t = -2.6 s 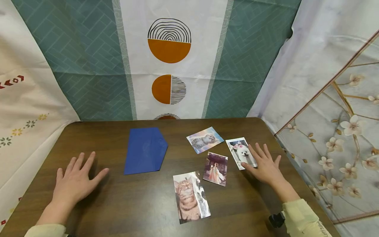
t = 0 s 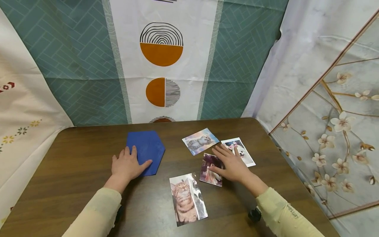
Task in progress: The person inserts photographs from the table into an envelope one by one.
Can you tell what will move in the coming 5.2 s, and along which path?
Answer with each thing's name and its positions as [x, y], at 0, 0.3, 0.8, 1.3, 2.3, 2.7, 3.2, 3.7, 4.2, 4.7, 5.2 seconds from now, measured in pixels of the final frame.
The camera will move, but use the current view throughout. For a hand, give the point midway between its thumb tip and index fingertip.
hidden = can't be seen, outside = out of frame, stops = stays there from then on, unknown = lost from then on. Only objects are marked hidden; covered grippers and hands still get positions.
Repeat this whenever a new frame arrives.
right hand: [210, 159] [204, 164] [194, 171] [192, 174] [192, 176] stops

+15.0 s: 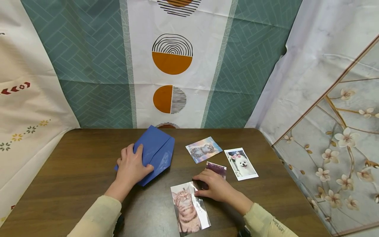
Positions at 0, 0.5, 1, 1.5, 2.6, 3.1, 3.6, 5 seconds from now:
blue envelope: [151, 153] [151, 152] [152, 151] [152, 151] [155, 147] stops
orange cat photo: [190, 208] [190, 206] [190, 203] [185, 193] [173, 166] [171, 162] [170, 158] [169, 158]
left hand: [143, 155] [143, 154] [143, 153] [145, 153] [148, 153] [150, 152] stops
right hand: [192, 187] [191, 187] [194, 183] [195, 176] [186, 152] [182, 149] [179, 145] [178, 144]

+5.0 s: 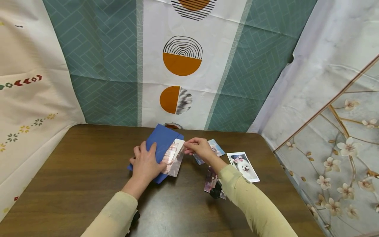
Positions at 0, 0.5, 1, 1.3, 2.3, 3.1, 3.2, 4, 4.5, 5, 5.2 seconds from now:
orange cat photo: [174, 157] [173, 157] [174, 155] [174, 155] [174, 149] stops
right hand: [183, 145] [182, 144] [181, 143] [181, 143] [177, 141] [177, 142] [177, 142] [197, 141] [212, 150] [220, 150] [221, 148]

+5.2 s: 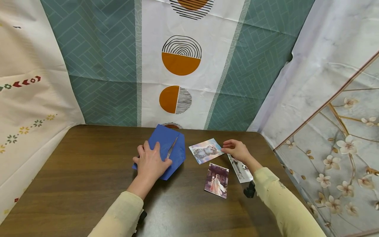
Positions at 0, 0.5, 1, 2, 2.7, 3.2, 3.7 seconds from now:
pastel gray kitten photo: [206, 151] [207, 151] [206, 150] [203, 150] [204, 139] [196, 149] [188, 156]
right hand: [221, 147] [221, 149] [221, 150] [219, 149] [220, 139] [210, 142] [199, 144]

